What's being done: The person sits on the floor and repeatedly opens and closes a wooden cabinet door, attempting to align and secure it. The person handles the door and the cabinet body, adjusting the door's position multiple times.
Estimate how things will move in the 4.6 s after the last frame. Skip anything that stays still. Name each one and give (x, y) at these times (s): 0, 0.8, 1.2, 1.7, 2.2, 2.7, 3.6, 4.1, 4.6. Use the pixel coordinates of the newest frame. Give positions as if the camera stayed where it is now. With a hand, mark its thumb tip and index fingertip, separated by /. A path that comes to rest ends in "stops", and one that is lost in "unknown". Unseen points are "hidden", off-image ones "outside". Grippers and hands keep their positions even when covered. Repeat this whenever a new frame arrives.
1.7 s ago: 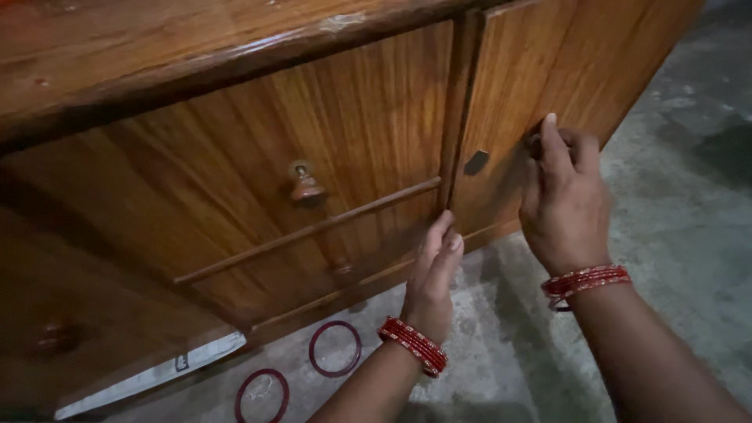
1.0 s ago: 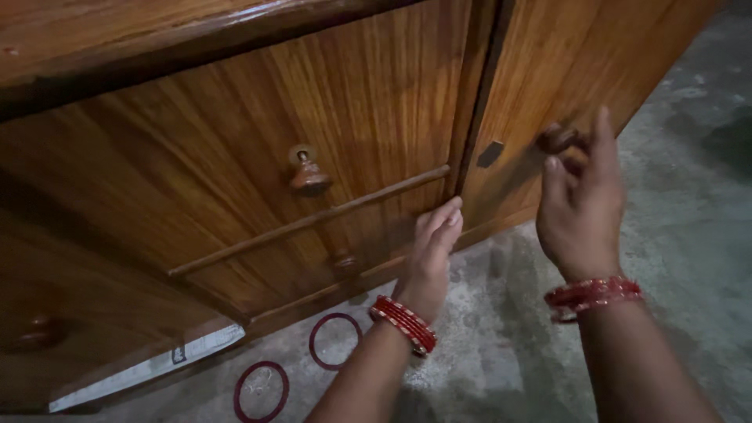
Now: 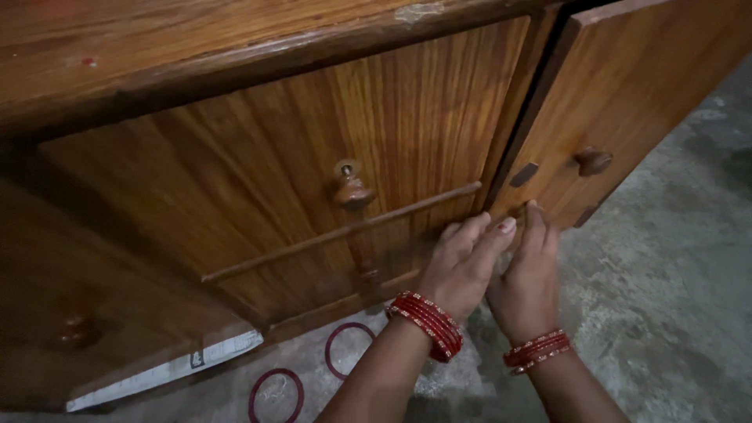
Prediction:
left hand: (508, 222)/(488, 216) (513, 233)/(483, 220) (524, 242)/(482, 223) (507, 240)/(487, 219) (500, 242)/(485, 219) (497, 244)/(484, 221) (505, 236)/(488, 219) (494, 228)/(478, 218) (510, 241)/(477, 218)
right hand: (491, 247)/(535, 201) (485, 251)/(547, 193) (483, 245)/(548, 192) (478, 245)/(554, 189) (481, 246)/(555, 187) (479, 254)/(552, 191) (484, 242)/(576, 176) (471, 252)/(558, 183) (491, 239)/(589, 174)

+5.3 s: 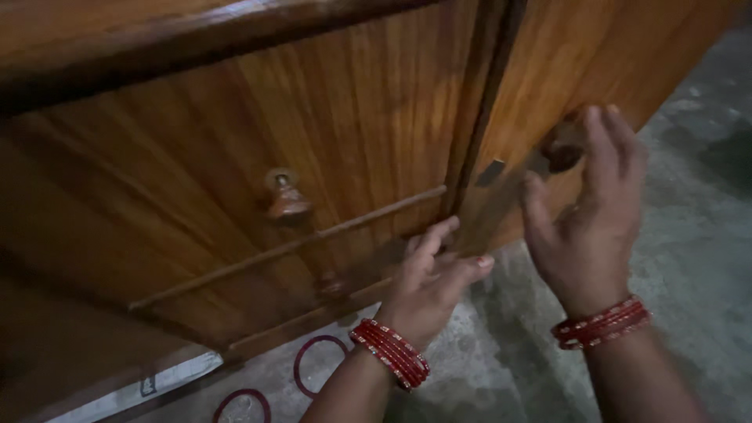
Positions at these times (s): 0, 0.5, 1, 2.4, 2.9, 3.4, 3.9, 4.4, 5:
wooden cabinet door with round knob and dark latch plate: (569, 122) (565, 132) (581, 124) (621, 129) (626, 133) (620, 134) (593, 135) (581, 129) (590, 111)
left hand: (489, 260)/(456, 222) (477, 267)/(456, 221) (520, 260)/(481, 215) (706, 99)/outside (747, 95)/outside (746, 92)/outside (730, 23)/outside outside outside
right hand: (532, 180)/(604, 112) (511, 114)/outside (495, 107)/outside (653, 53)/outside (698, 14)/outside (725, 14)/outside (739, 22)/outside (736, 22)/outside outside

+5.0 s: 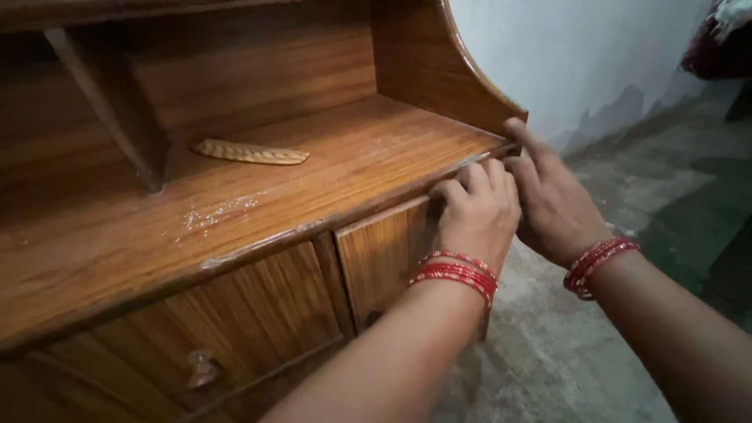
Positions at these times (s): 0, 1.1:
right hand: (505, 199)/(504, 162) (505, 193)/(492, 146)

